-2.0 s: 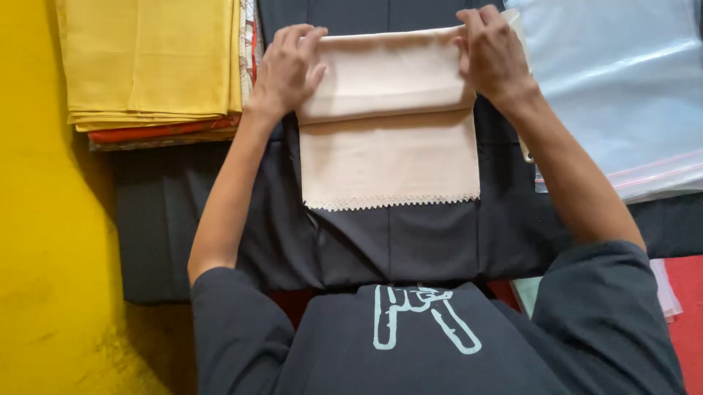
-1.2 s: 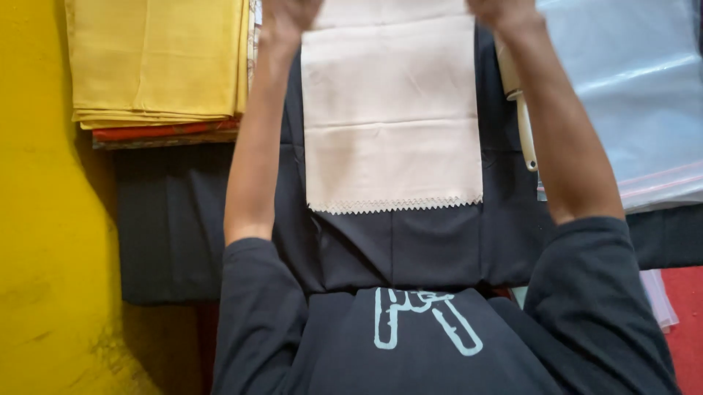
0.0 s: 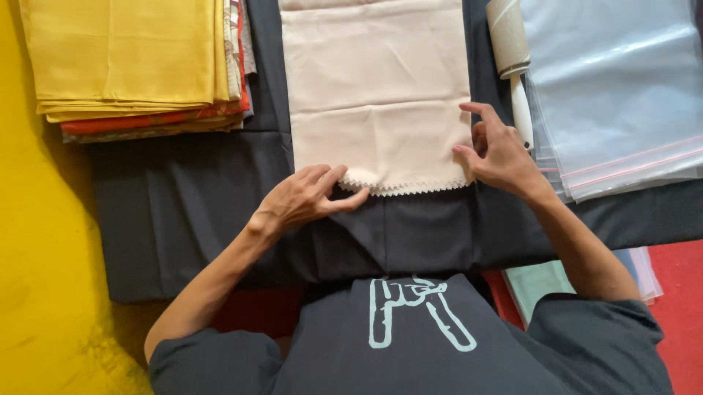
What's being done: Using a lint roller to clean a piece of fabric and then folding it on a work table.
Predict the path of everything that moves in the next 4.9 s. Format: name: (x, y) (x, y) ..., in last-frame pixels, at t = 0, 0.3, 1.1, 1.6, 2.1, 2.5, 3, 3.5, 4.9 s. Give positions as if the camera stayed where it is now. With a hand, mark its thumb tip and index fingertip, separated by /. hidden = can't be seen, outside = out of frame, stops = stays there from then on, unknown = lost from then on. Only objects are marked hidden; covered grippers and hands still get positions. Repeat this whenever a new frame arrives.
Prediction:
lint roller with white handle: (513, 66) (513, 66) (513, 66) (513, 66) (513, 66) (518, 68) (475, 130) (482, 123) (464, 177)
left hand: (334, 181)/(361, 186) (342, 176)/(349, 172) (330, 185)/(342, 182) (316, 192)/(319, 193) (338, 183)/(338, 168) (434, 84)/(448, 70) (444, 89)/(462, 72) (441, 95)/(462, 77) (442, 95)/(462, 80)
right hand: (456, 151)/(461, 105) (460, 150)/(458, 113) (474, 162)/(467, 132) (470, 178)/(461, 159) (511, 117)/(542, 93) (538, 96)/(535, 83) (508, 141)/(499, 139) (501, 135)/(499, 134) (499, 188)/(484, 183)

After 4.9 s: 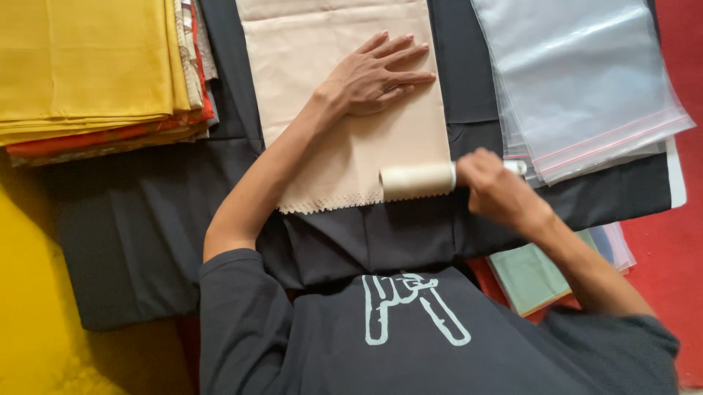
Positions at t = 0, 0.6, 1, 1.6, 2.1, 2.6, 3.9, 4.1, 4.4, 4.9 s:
lint roller with white handle: (444, 177) (445, 171) (441, 122) (441, 119) (418, 143) (404, 184) (392, 127) (386, 137) (382, 170) (334, 190)
left hand: (414, 92)/(433, 75) (414, 89)/(434, 72) (412, 91)/(431, 73) (411, 87)/(431, 70) (411, 74)/(421, 59) (380, 81)/(396, 55) (377, 76)/(393, 49) (375, 78)/(390, 46) (375, 74)/(384, 36) (320, 89)/(352, 58)
right hand: (477, 180)/(463, 177) (479, 174)/(469, 173) (469, 126)/(465, 124) (470, 119)/(467, 121) (448, 146)/(443, 146) (443, 180)/(429, 185) (417, 131)/(418, 135) (412, 141)/(409, 143) (413, 172)/(405, 174) (370, 194)/(352, 181)

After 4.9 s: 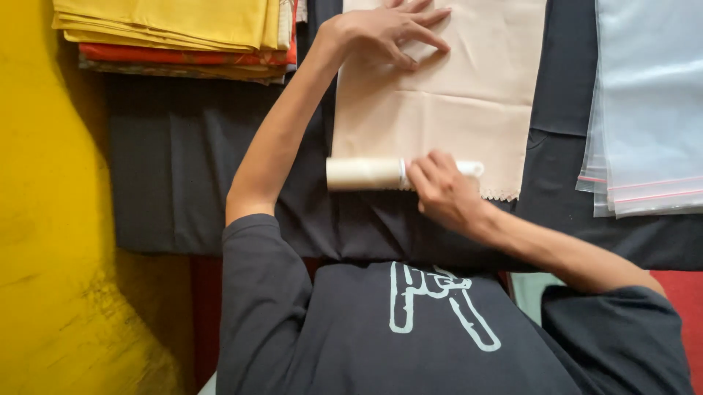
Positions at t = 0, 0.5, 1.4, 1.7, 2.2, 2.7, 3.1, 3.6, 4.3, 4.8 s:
lint roller with white handle: (393, 172) (392, 155) (406, 113) (394, 178) (512, 110) (525, 134) (536, 62) (533, 65) (530, 52) (528, 48)
left hand: (403, 69)/(445, 46) (407, 68)/(446, 47) (413, 67)/(445, 47) (397, 66)/(444, 50) (506, 43)/(545, 13) (479, 208)/(508, 189) (475, 210)/(509, 190) (478, 208)/(512, 187) (478, 204)/(512, 184) (475, 201)/(509, 182)
right hand: (424, 187)/(413, 169) (422, 165)/(413, 155) (432, 122)/(429, 123) (432, 189)/(415, 176) (523, 122)/(526, 121) (552, 135)/(545, 141) (559, 78)/(556, 76) (558, 77)/(553, 77) (551, 66)/(552, 62) (550, 61)/(551, 59)

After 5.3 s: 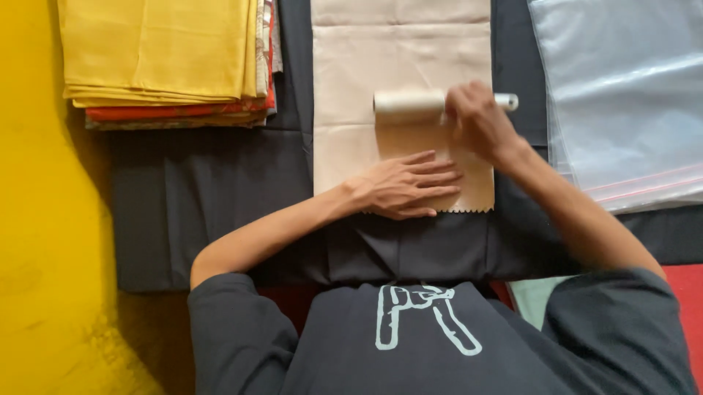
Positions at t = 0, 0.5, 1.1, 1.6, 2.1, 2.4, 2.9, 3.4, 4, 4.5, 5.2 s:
lint roller with white handle: (437, 103) (430, 130) (422, 113) (421, 128) (384, 104) (367, 72) (367, 90) (371, 116) (368, 108) (451, 67) (530, 82)
left hand: (434, 214)/(457, 189) (434, 219)/(453, 191) (431, 215)/(460, 186) (430, 213)/(457, 186) (425, 199)/(443, 182) (425, 196)/(451, 170) (423, 197)/(447, 168) (422, 195)/(447, 174) (422, 195)/(447, 175) (417, 214)/(449, 177) (353, 217)/(363, 191)
right hand: (455, 112)/(455, 113) (449, 136)/(447, 136) (437, 116)/(440, 124) (431, 135)/(439, 135) (405, 118)/(399, 109) (384, 72)/(382, 74) (383, 84)/(386, 94) (388, 126)/(389, 120) (386, 106)/(388, 114) (467, 75)/(465, 76) (490, 174)/(471, 165)

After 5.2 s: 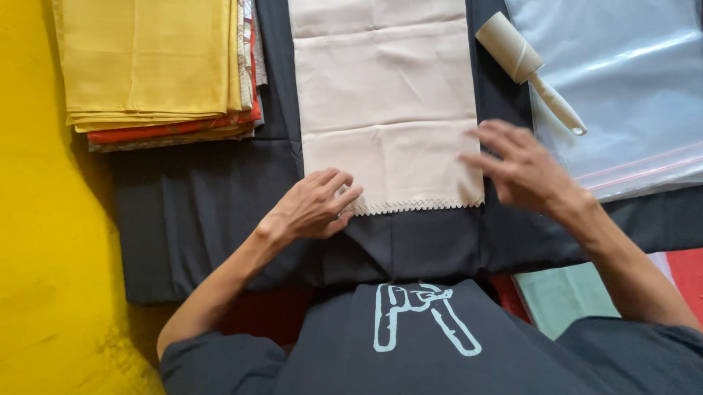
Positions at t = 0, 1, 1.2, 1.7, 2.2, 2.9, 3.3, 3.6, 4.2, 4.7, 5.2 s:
beige cloth with zigzag edge: (386, 94) (390, 83) (385, 58) (378, 47) (375, 32) (380, 39) (384, 93) (382, 90) (381, 89) (384, 103) (384, 103)
left hand: (350, 214)/(358, 188) (308, 158)/(327, 136) (306, 110)/(302, 90) (302, 134)/(298, 108) (311, 139)/(316, 124) (298, 124)/(305, 126) (324, 211)/(316, 195) (318, 49)/(315, 38) (332, 9)/outside (341, 34)/outside (325, 171)/(319, 151)
right hand: (482, 162)/(461, 154) (494, 136)/(475, 130) (470, 76)/(481, 46) (464, 106)/(481, 44) (444, 117)/(447, 109) (474, 102)/(459, 110) (456, 188)/(459, 188) (449, 28)/(442, 10) outside (437, 12)/outside (459, 141)/(457, 129)

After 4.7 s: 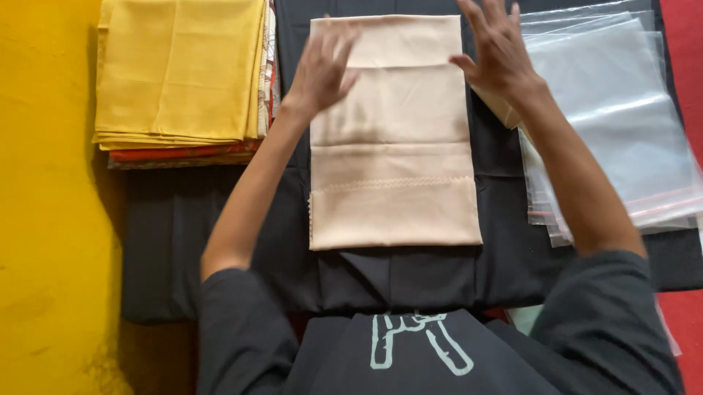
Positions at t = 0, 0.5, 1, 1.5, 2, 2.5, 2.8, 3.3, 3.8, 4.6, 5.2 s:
lint roller with white handle: (510, 116) (510, 116) (510, 116) (510, 116) (509, 165) (487, 133) (475, 174) (469, 188) (461, 168) (451, 163) (428, 148)
left hand: (352, 72)/(353, 34) (331, 205)/(326, 185) (331, 205)/(325, 194) (337, 201)/(339, 174) (437, 268)/(467, 244) (433, 272)/(464, 245) stops
right hand: (446, 57)/outside (465, 183)/(463, 171) (469, 190)/(471, 187) (496, 163)/(500, 152) (529, 175)/(524, 167) (508, 140)/(507, 141) (499, 168)/(497, 177) (493, 182)/(491, 189) (490, 169)/(485, 172) (473, 162)/(475, 165) (449, 152)/(451, 153)

